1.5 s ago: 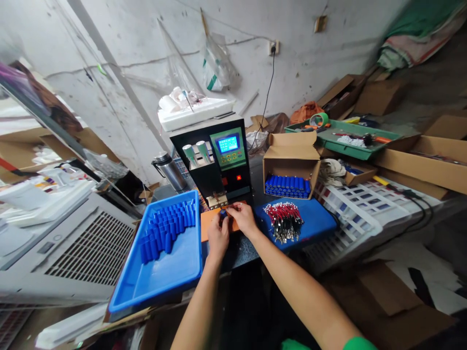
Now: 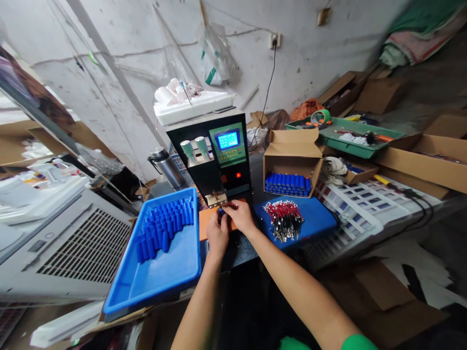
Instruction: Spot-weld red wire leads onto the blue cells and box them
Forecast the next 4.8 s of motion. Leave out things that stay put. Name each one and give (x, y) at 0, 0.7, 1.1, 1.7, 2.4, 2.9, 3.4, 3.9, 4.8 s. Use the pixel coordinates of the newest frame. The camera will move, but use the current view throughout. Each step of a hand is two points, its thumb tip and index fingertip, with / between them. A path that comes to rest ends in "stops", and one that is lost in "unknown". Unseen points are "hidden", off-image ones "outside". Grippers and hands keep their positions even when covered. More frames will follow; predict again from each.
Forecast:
blue cylindrical battery cell: (220, 214) (221, 214) (225, 214) (225, 215) (224, 215) (227, 234) (218, 220) (222, 212) (222, 213)
red and black wire lead: (227, 206) (229, 207) (232, 207) (232, 208) (234, 218) (240, 230) (230, 218) (232, 208) (227, 206)
left hand: (225, 214)/(224, 211) (226, 214)/(225, 211) (219, 224)/(220, 219) (223, 231)/(224, 229) (231, 227)/(231, 217) (237, 240)/(231, 224) (225, 220)/(225, 223) (227, 213)/(228, 213) (224, 216)/(224, 210)
right hand: (223, 206)/(222, 208) (228, 210)/(229, 213) (232, 209)/(234, 214) (231, 211)/(235, 216) (234, 213)/(235, 216) (234, 228)/(239, 227) (230, 213)/(233, 217) (234, 203)/(235, 209) (224, 205)/(225, 209)

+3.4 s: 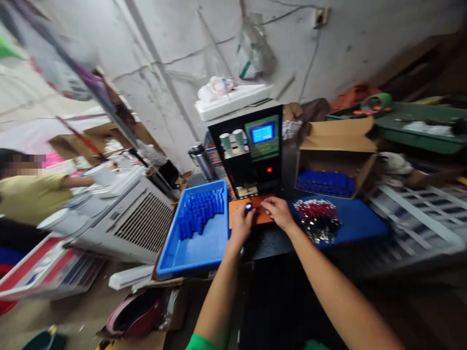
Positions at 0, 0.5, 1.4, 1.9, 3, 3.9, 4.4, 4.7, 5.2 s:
blue cylindrical battery cell: (248, 207) (252, 200) (252, 201) (252, 202) (264, 201) (347, 168) (349, 170) hidden hidden
red and black wire lead: (260, 206) (262, 197) (257, 195) (256, 195) hidden hidden hidden hidden hidden
left hand: (255, 208)/(254, 211) (257, 202)/(257, 202) (254, 204)/(253, 199) (254, 204)/(254, 201) (262, 206)/(262, 199) (275, 214)/(281, 209) (276, 216)/(280, 212) (276, 217)/(280, 213) (276, 220)/(280, 216)
right hand: (261, 201)/(263, 206) (265, 193)/(265, 199) (254, 194)/(254, 198) (254, 195)/(254, 198) (263, 200)/(262, 208) (345, 174)/(346, 166) (350, 176)/(352, 166) (335, 186)/(329, 187) (289, 200)/(287, 198)

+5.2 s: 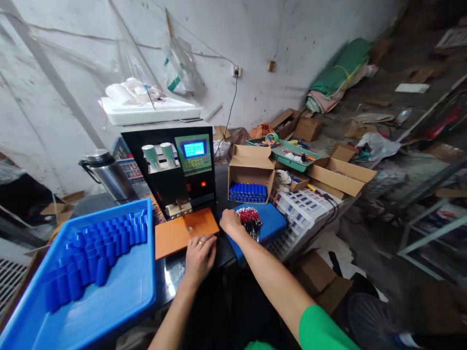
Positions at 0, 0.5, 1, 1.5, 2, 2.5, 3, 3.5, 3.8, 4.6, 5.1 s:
red and black wire lead: hidden (227, 217) (208, 241) (194, 263) (210, 265) (221, 252) (217, 233) (193, 218) stops
blue cylindrical battery cell: hidden hidden hidden hidden hidden (130, 254) (184, 229) stops
left hand: (213, 243)/(217, 238) (212, 245)/(215, 239) (204, 249)/(205, 247) (185, 270)/(188, 269) (101, 290)/(94, 286) (145, 254)/(140, 250) (192, 230)/(190, 231) (190, 229)/(189, 227) stops
right hand: (224, 219)/(223, 218) (223, 217)/(228, 219) (205, 237)/(211, 239) (194, 262)/(200, 264) (202, 262)/(208, 265) (218, 247)/(220, 251) (215, 228)/(217, 233) (195, 218)/(196, 222) (190, 218)/(191, 223) stops

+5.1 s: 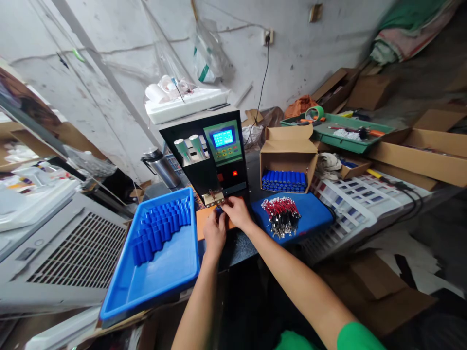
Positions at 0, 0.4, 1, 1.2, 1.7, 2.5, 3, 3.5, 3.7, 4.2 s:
red and black wire lead: (225, 202) (225, 205) (230, 208) (231, 210) (227, 221) (231, 209) (230, 208) (224, 206) stops
left hand: (223, 213)/(222, 211) (223, 213)/(222, 210) (223, 224)/(221, 219) (231, 229)/(230, 229) (227, 224)/(229, 226) (223, 214)/(221, 209) (224, 214)/(223, 213) stops
right hand: (222, 204)/(222, 207) (223, 205)/(225, 209) (228, 205)/(231, 210) (227, 203)/(231, 210) (225, 219)/(228, 220) (234, 202)/(236, 207) (232, 203)/(234, 208) (221, 204)/(223, 208) stops

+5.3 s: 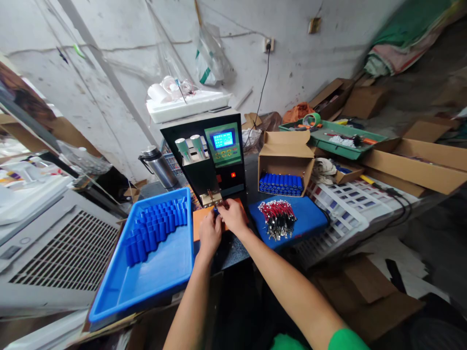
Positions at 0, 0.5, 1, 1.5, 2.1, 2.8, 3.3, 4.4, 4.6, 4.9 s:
blue cylindrical battery cell: (215, 212) (217, 213) (226, 214) (289, 177) (301, 173) (298, 171) (294, 173) hidden hidden hidden
right hand: (218, 205)/(218, 207) (218, 204)/(219, 208) (220, 214)/(222, 220) (285, 181)/(284, 173) (299, 180)/(301, 171) (290, 184)/(296, 171) (289, 182)/(294, 169) (284, 195)/(280, 196) (277, 191)/(274, 193) (274, 194)/(271, 196)

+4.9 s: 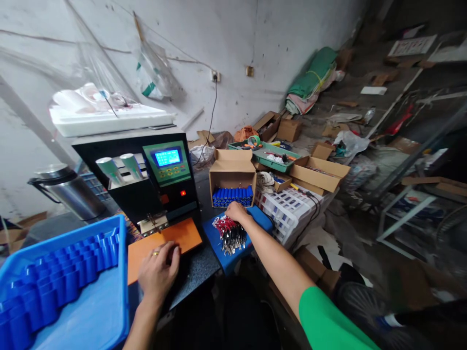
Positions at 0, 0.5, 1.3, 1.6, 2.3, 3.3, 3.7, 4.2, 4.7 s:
red and black wire lead: hidden (241, 195) (187, 253) (175, 277) (185, 273) (202, 259) (209, 265) (211, 264) (213, 265)
blue cylindrical battery cell: hidden hidden hidden hidden hidden outside (116, 253) (131, 243) (133, 242)
left hand: (177, 248)/(174, 243) (177, 248)/(174, 243) (184, 267)/(186, 266) (171, 288)/(177, 289) outside (41, 328)/(29, 335) (137, 239)/(132, 246) (147, 234)/(139, 236) (152, 238)/(141, 235)
right hand: (229, 213)/(227, 215) (238, 191)/(239, 194) (185, 243)/(186, 246) (170, 284)/(174, 285) (177, 277)/(183, 282) (197, 258)/(199, 265) (203, 263)/(206, 270) (206, 263)/(208, 269) (208, 265)/(210, 269)

